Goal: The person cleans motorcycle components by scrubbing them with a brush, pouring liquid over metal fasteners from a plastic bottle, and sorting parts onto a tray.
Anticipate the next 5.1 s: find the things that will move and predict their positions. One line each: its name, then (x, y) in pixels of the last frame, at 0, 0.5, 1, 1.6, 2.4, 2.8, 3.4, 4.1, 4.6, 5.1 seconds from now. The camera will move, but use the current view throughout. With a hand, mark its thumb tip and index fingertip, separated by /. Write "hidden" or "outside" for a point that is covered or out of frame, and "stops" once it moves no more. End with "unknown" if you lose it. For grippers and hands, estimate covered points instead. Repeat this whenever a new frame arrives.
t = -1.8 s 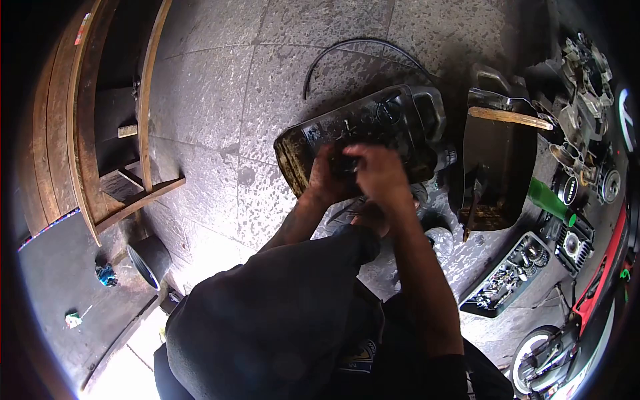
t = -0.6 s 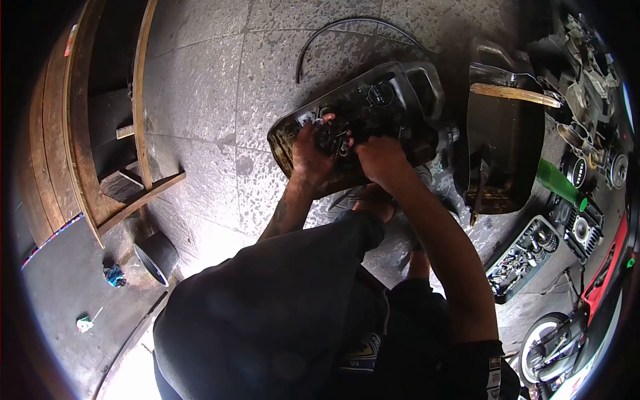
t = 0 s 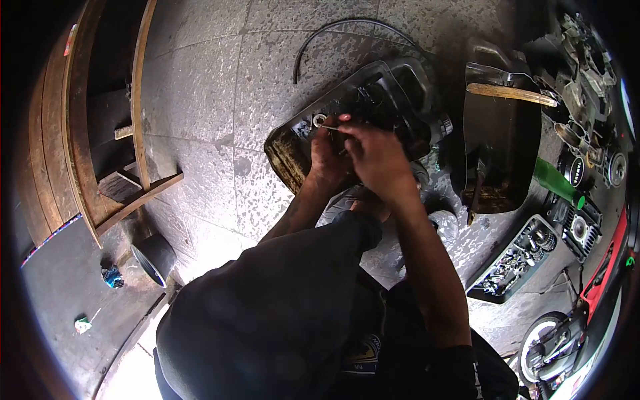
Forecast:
handful of metal bolts: (338, 141) (350, 131) (360, 130) (384, 116) (507, 155) (500, 148) (499, 153) (506, 161) (506, 159) (503, 157)
green plastic bottle: (555, 182) (555, 182) (555, 182) (552, 180) (566, 249) (571, 231) (577, 261) (592, 256) stops
left hand: (327, 123)/(344, 117) (336, 111)/(350, 98) (346, 107)/(358, 109) (369, 93)/(381, 95) (511, 125)/(520, 138) (499, 121)/(508, 131) (497, 125)/(506, 135) (509, 134)/(516, 147) (506, 130)/(514, 143) (503, 129)/(511, 141)
right hand: (348, 141)/(346, 128) (512, 159)/(509, 149) (545, 214)/(550, 208) (528, 174)/(540, 169) (561, 277)/(580, 250) (550, 244)/(590, 230) (561, 258)/(568, 252) (586, 263)/(595, 245) (579, 263)/(591, 252) (583, 264)/(592, 254)

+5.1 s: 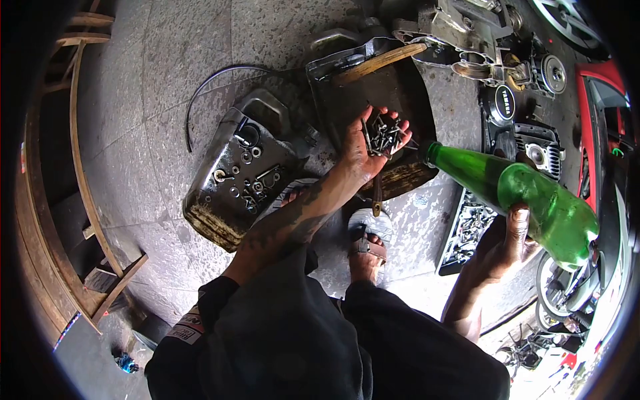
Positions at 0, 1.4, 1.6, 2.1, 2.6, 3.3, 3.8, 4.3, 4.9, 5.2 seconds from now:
green plastic bottle: (519, 196) (506, 215) (514, 211) (508, 208) (511, 209) (513, 211) (511, 195) (523, 187) (519, 187) hidden
right hand: (517, 207)/(535, 185) (522, 219)/(532, 196) (522, 221)/(530, 196) (522, 222)/(526, 199) (520, 221)/(526, 201) (515, 214)/(536, 192) (505, 197)/(524, 171) (542, 200)/(554, 174) (528, 196)/(539, 166) unknown

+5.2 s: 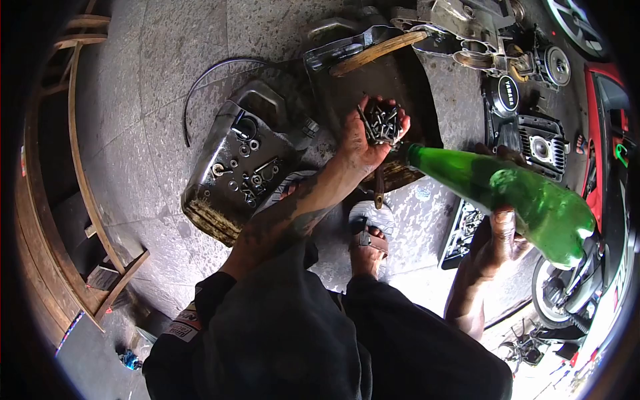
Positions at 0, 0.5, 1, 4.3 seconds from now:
handful of metal bolts: (382, 122) (386, 132) (389, 134) (394, 136)
left hand: (367, 98)/(378, 102) (378, 99)/(389, 111) (386, 98)/(397, 113) (391, 101)/(403, 118)

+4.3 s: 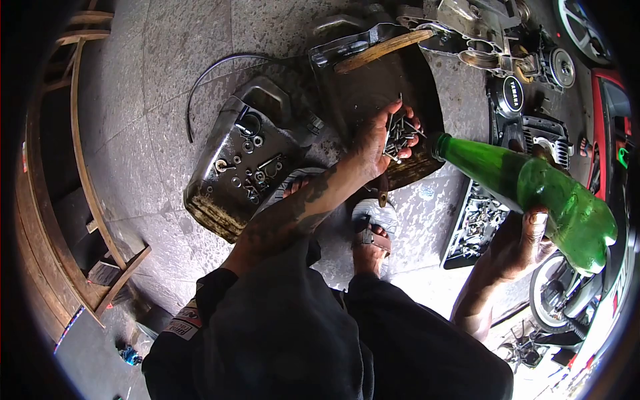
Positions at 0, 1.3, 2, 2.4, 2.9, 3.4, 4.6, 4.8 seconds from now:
handful of metal bolts: (399, 134) (397, 134) (395, 129) (390, 121) (387, 121) (388, 124) (390, 123) (393, 124)
green plastic bottle: hidden (529, 201) (521, 192) (499, 178) (520, 163) (530, 156) (541, 172) (549, 168)
left hand: (397, 99)/(409, 116) (395, 98)/(404, 115) (387, 98)/(402, 111) (381, 92)/(393, 101) (379, 89)/(390, 96) (387, 92)/(395, 103) (392, 88)/(396, 101) (396, 89)/(399, 104)

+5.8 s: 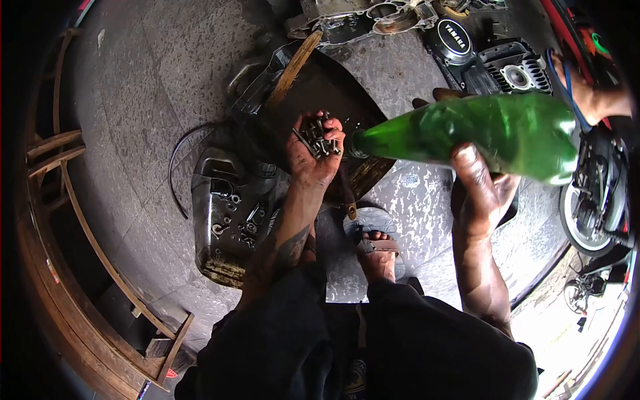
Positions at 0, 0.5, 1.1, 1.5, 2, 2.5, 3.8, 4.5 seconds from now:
handful of metal bolts: (317, 137) (320, 137) (330, 143) (330, 141) (330, 142) (331, 146) (322, 143) hidden
green plastic bottle: (476, 134) (465, 142) (473, 126) (471, 131) (469, 136) (452, 113) (437, 120) (429, 125)
left hand: (307, 115)/(314, 117) (307, 115)/(316, 115) (315, 118)/(326, 119) (314, 116)/(327, 120) (315, 117)/(329, 120) (314, 118)/(326, 120) (310, 116)/(320, 119) unknown
right hand: (451, 149)/(468, 117) (425, 169)/(448, 121) (431, 145)/(449, 108) (424, 156)/(440, 112) (422, 160)/(442, 117) (426, 129)/(437, 107) (432, 141)/(431, 130) (546, 249)/(552, 230)

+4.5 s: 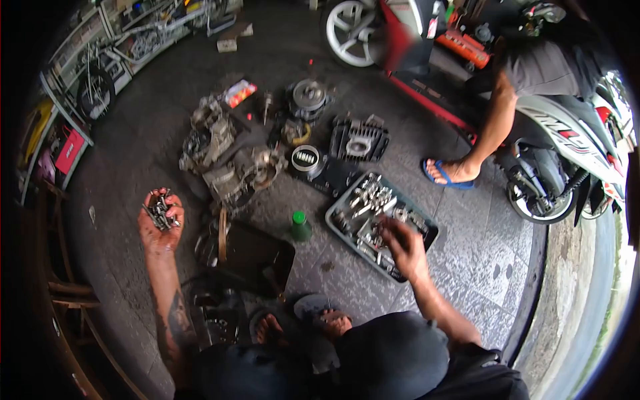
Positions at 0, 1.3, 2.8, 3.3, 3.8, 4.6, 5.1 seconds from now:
handful of metal bolts: (161, 210) (229, 245) (399, 223) (417, 227) stops
left hand: (152, 193)/(157, 193) (218, 234)/(222, 234) (382, 212)/(386, 219) (402, 222)/(400, 222) (392, 225)/(391, 221) (390, 227)/(392, 219) (389, 219)/(384, 216)
right hand: (385, 234)/(382, 221) (380, 300)/(375, 293) (451, 275)/(463, 270) stops

